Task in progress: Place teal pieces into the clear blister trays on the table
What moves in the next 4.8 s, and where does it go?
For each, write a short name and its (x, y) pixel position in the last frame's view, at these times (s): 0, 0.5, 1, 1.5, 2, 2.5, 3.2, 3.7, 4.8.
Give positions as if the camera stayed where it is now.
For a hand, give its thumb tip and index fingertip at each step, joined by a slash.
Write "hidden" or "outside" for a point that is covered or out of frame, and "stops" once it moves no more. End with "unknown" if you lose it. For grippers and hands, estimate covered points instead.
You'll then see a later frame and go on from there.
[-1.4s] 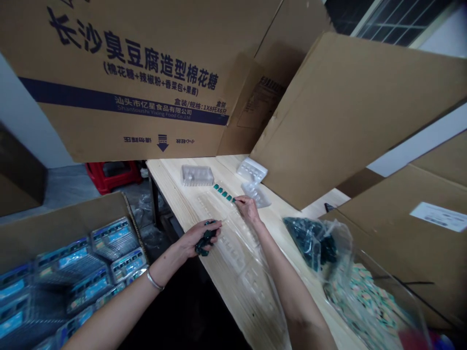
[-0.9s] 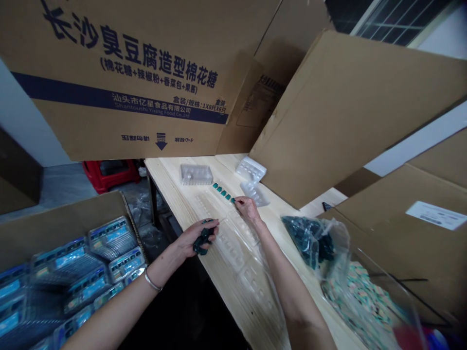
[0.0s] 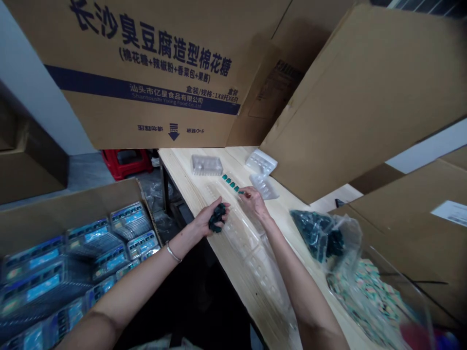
handful of dark teal pieces: (217, 218) (232, 224) (239, 236) (236, 235) (232, 234) (222, 236) (220, 236) (224, 229) (236, 235)
small teal piece: hidden hidden (254, 217) (251, 221) (247, 225) (248, 202) (243, 203) stops
left hand: (222, 198)/(227, 205) (237, 203)/(239, 214) (258, 223)/(251, 223) (253, 223)/(249, 222) (251, 227)/(245, 225) (239, 221)/(235, 225) (236, 220)/(233, 224) (231, 206)/(235, 217) (247, 216)/(247, 219)
right hand: (239, 195)/(236, 192) (241, 214)/(240, 209) (260, 219)/(256, 212) (257, 223)/(252, 223) (253, 228)/(248, 222) (247, 203)/(247, 202) (243, 204)/(241, 203) (235, 218)/(232, 216) (248, 219)/(246, 212)

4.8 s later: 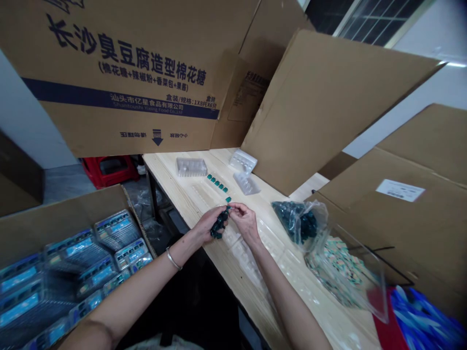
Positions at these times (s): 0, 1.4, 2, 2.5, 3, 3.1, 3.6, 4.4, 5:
handful of dark teal pieces: (219, 225) (218, 225) (217, 229) (210, 231) (209, 222) (210, 222) (217, 229) (221, 231) (221, 235)
left hand: (228, 206)/(229, 210) (233, 211)/(230, 213) (229, 216)/(230, 218) (225, 213)/(222, 219) (216, 202)/(221, 209) (215, 202)/(221, 208) (221, 202)/(229, 216) (234, 211)/(233, 216) (233, 216)/(231, 220)
right hand: (230, 210)/(229, 205) (237, 211)/(234, 211) (234, 216)/(232, 214) (236, 201)/(232, 202) (232, 204)/(230, 208) (231, 204)/(228, 205) (223, 216)/(222, 216) (236, 214)/(234, 208) (248, 208)/(246, 205)

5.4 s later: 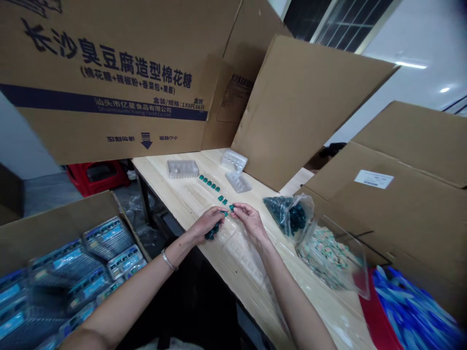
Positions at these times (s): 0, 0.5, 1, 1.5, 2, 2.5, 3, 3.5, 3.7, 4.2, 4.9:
handful of dark teal pieces: (212, 230) (213, 231) (211, 232) (204, 231) (205, 228) (210, 235) (216, 238) (220, 240) (218, 240) (218, 239) (209, 237)
small teal piece: hidden hidden hidden hidden hidden hidden (231, 220) (232, 221) (234, 221) (233, 223) (238, 209)
left hand: (226, 214)/(227, 212) (227, 211)/(226, 216) (222, 212)/(223, 218) (215, 213)/(218, 216) (212, 207)/(219, 211) (227, 220)/(230, 213) (233, 220)/(235, 215) (232, 227)/(238, 218) (232, 224)/(236, 218) (233, 222)/(231, 228) (222, 219)/(221, 222)
right hand: (235, 210)/(234, 205) (230, 216)/(229, 212) (234, 211)/(232, 207) (229, 205)/(226, 206) (225, 207)/(223, 205) (226, 216)/(222, 220) (233, 222)/(229, 226) (235, 224)/(234, 230) (239, 221)/(236, 224) (236, 223)/(231, 217) (239, 211)/(237, 207)

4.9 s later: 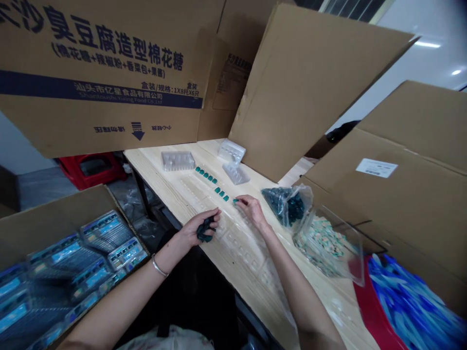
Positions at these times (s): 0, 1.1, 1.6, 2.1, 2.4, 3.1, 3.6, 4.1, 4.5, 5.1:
handful of dark teal pieces: (205, 229) (209, 216) (213, 210) (219, 227) (214, 225) (204, 226) (211, 225) (226, 217) (227, 218) (218, 220)
small teal piece: hidden hidden (222, 218) (235, 207) (241, 203) stops
left hand: (218, 212)/(217, 215) (214, 203)/(215, 204) (215, 199)/(216, 200) (233, 208)/(231, 207) (226, 209)/(225, 209) (215, 210)/(214, 210) (221, 210)/(222, 210) (237, 205)/(235, 204) (238, 205)/(238, 203) (231, 207)/(232, 204)
right hand: (236, 203)/(235, 198) (209, 227)/(206, 217) (225, 219)/(225, 213) (238, 209)/(239, 204) (241, 205)/(241, 202) (237, 204)/(233, 205) (237, 205)/(234, 207) (240, 202)/(240, 200) (242, 202)/(241, 201) (239, 204)/(236, 206)

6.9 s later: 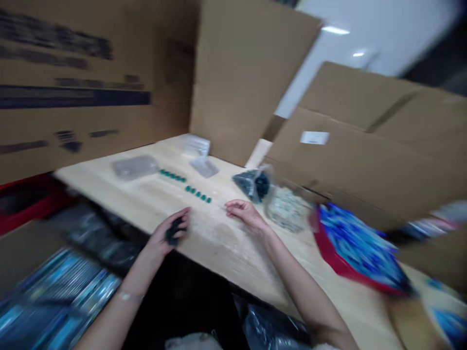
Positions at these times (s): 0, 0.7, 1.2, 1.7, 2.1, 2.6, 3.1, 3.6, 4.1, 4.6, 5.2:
handful of dark teal pieces: (173, 231) (190, 227) (203, 223) (163, 215) (159, 221) (150, 216) (150, 214) (145, 219) hidden hidden (128, 215)
small teal piece: hidden hidden hidden hidden (169, 199) (161, 199) (160, 205) (151, 209) (136, 186) (136, 188) (125, 191)
right hand: (229, 208)/(227, 206) outside (240, 249)/(232, 238) (170, 223)/(165, 216) (173, 199)/(172, 195) (165, 204)/(159, 201) (168, 207)/(158, 202) (152, 207)/(152, 207) (140, 184)/(135, 187) (141, 188)/(138, 193) (124, 224)/(113, 221)

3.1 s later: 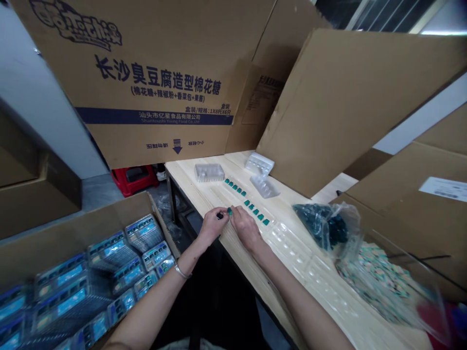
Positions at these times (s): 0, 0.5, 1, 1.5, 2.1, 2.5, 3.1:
handful of dark teal pieces: (220, 216) (215, 218) hidden hidden (202, 209) (202, 214) (204, 211)
small teal piece: (230, 211) (222, 212) (212, 188) (210, 190) stops
left hand: (229, 214)/(231, 212) (221, 213)/(225, 211) (214, 208)/(215, 206) (214, 208)/(216, 209) (204, 198)/(206, 198) (206, 197)/(211, 199) (216, 207)/(218, 208)
right hand: (235, 216)/(228, 208) (225, 211)/(223, 210) (215, 187)/(211, 189) (213, 190)/(210, 194) (203, 216)/(197, 211) (214, 203)/(216, 201) (222, 206)/(218, 203)

